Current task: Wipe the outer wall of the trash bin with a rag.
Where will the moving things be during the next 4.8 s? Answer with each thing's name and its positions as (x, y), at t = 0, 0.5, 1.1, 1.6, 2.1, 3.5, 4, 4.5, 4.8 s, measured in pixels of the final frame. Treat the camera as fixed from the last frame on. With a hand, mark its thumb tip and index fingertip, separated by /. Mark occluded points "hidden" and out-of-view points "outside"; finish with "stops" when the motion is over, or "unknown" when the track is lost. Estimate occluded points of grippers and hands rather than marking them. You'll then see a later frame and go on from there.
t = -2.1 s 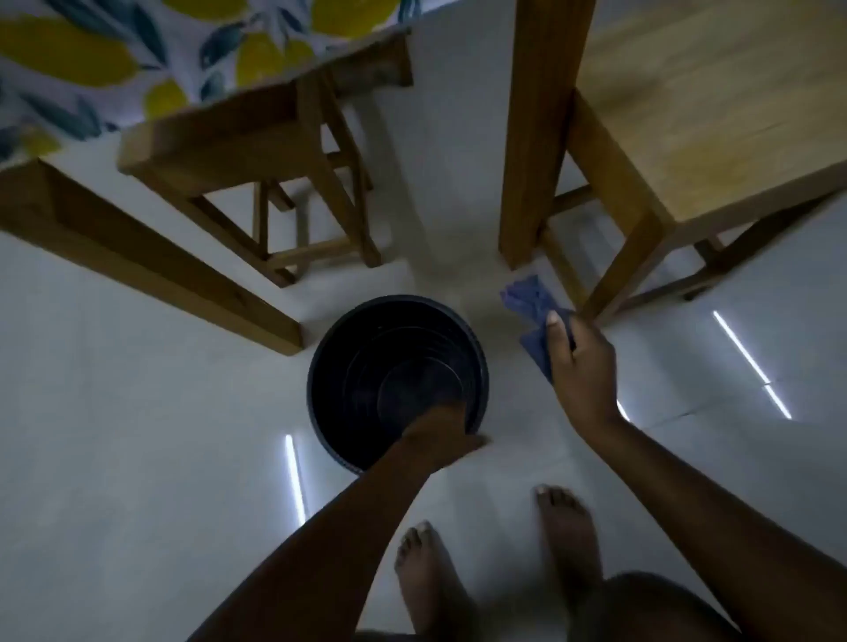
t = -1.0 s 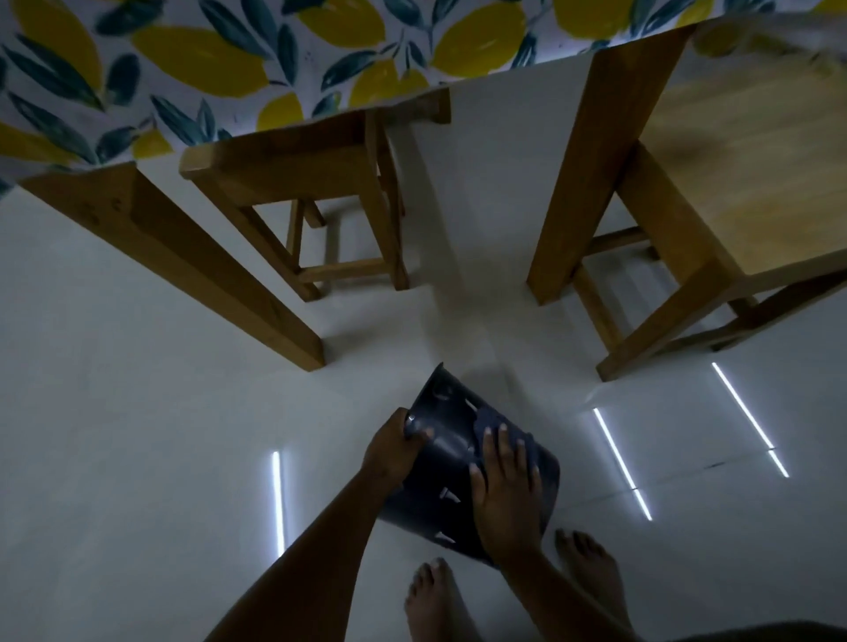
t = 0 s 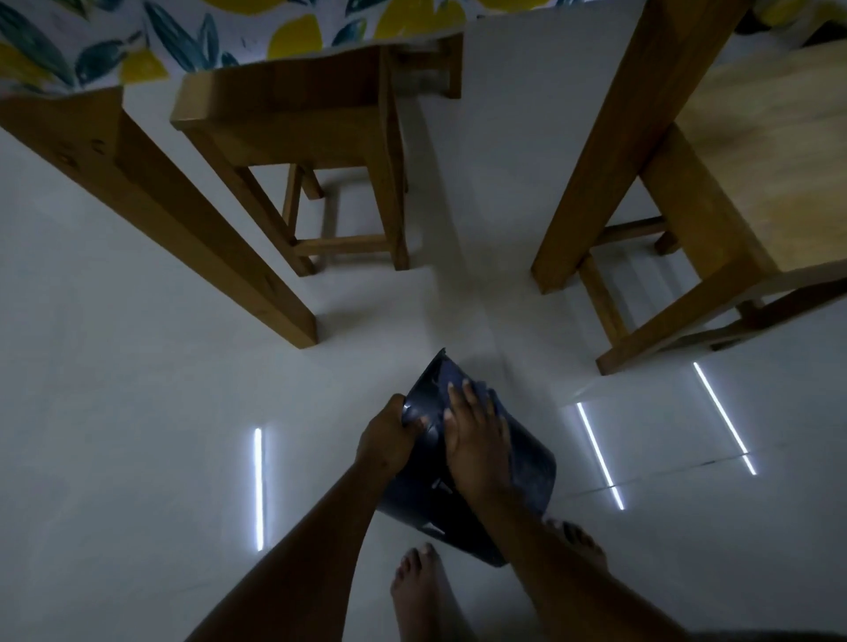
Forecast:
black plastic trash bin: (461, 462) (474, 441) (476, 437) (474, 440) (472, 430) (471, 431) (468, 438) stops
blue rag: (468, 397) (505, 406) (505, 419) (486, 431) (486, 422) (470, 400) (496, 386) (486, 393) (506, 417)
left hand: (425, 415)/(415, 410) (433, 401)/(418, 401) (437, 391)/(422, 391) (436, 386)/(422, 391) (434, 387)/(418, 388) (426, 377)/(417, 387) (432, 384)/(420, 392) (424, 391)/(418, 396) (433, 383)/(419, 396)
right hand: (447, 413)/(452, 386) (481, 418)/(494, 393) (477, 446)/(488, 413) (460, 464)/(469, 428) (461, 458)/(468, 420) (450, 425)/(458, 390) (484, 386)/(489, 366) (463, 407)/(472, 379) (482, 432)/(493, 408)

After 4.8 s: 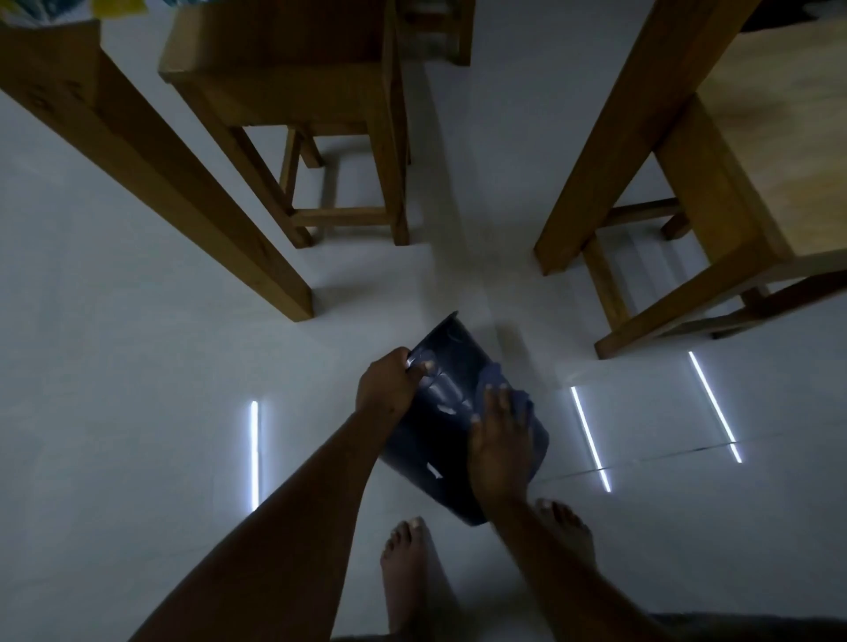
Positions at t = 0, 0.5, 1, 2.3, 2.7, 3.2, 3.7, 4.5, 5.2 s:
black plastic trash bin: (461, 420) (457, 417) (458, 419) (463, 409) (460, 412) (468, 402) (462, 404) stops
blue rag: (502, 397) (453, 396) (455, 388) (502, 382) (499, 375) (498, 368) (509, 386) (509, 379) (468, 392)
left hand: (428, 360)/(414, 373) (420, 352)/(414, 355) (414, 349)/(418, 348) (420, 352)/(416, 363) (419, 349)/(415, 359) (419, 354)/(411, 364) (419, 345)/(415, 357) stops
right hand: (476, 411)/(488, 388) (428, 428)/(444, 392) (433, 413)/(445, 381) (488, 391)/(501, 366) (492, 388)/(505, 353) (485, 386)/(499, 351) (481, 398)/(499, 377) (494, 381)/(512, 364) (441, 421)/(455, 386)

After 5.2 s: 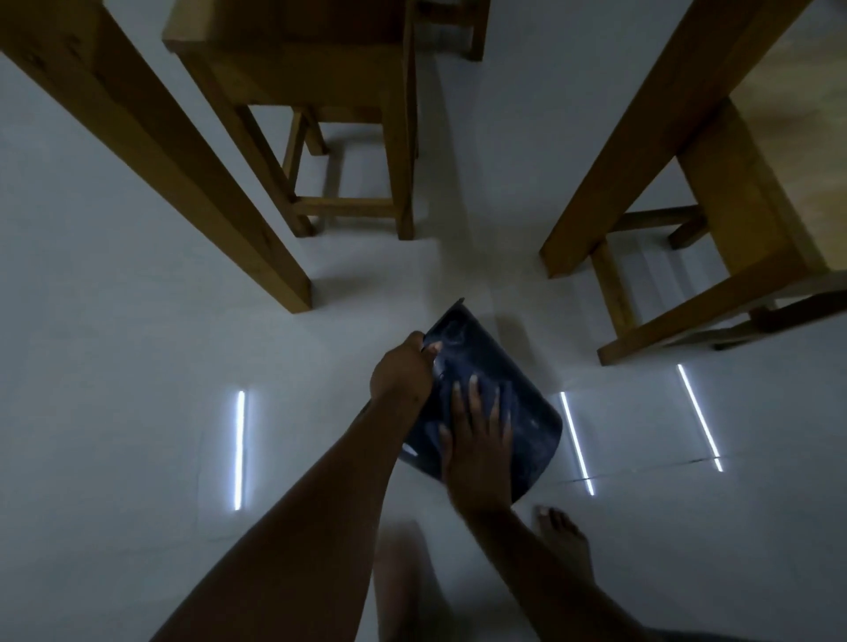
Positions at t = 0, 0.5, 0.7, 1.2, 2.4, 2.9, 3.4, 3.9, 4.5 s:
black plastic trash bin: (467, 406) (473, 405) (470, 409) (444, 445) (445, 443) (451, 425) stops
blue rag: (474, 394) (494, 375) (509, 377) (495, 404) (457, 389) (489, 374) (493, 369) (506, 385) (478, 377)
left hand: (431, 341)/(422, 350) (436, 336)/(427, 347) (420, 352)/(414, 371) (420, 345)/(410, 367) (424, 346)/(422, 355) stops
right hand: (446, 423)/(461, 388) (468, 397)/(485, 365) (487, 392)/(510, 362) (482, 406)/(489, 389) (430, 412)/(443, 379) (474, 380)/(482, 363) (476, 371)/(489, 350) (496, 375)/(506, 363) (450, 390)/(464, 365)

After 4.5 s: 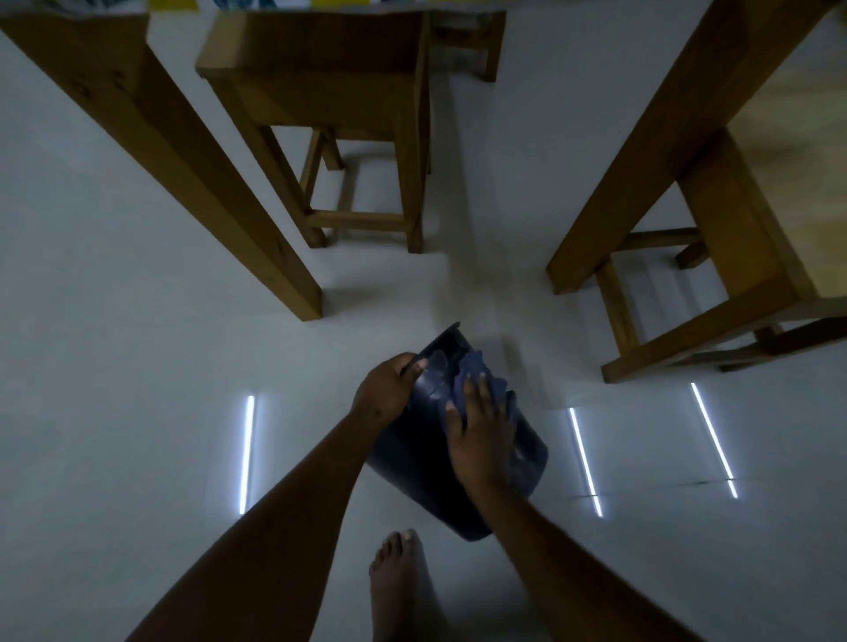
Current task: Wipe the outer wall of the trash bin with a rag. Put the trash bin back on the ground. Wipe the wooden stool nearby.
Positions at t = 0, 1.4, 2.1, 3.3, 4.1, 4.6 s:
black plastic trash bin: (454, 433) (489, 390) (489, 383) (458, 341) (489, 360) (489, 360)
blue rag: (478, 389) (514, 339) (504, 364) (562, 360) (789, 289) outside
left hand: (423, 358)/(425, 370) (442, 347)/(434, 362) (442, 342)/(437, 358) (480, 409)/(488, 387) (672, 329)/(664, 298) (736, 295)/(687, 277)
right hand: (450, 401)/(465, 377) (498, 341)/(509, 326) (482, 388)/(494, 356) (583, 381)/(567, 347) (786, 328)/(794, 270) (785, 263)/(835, 222)

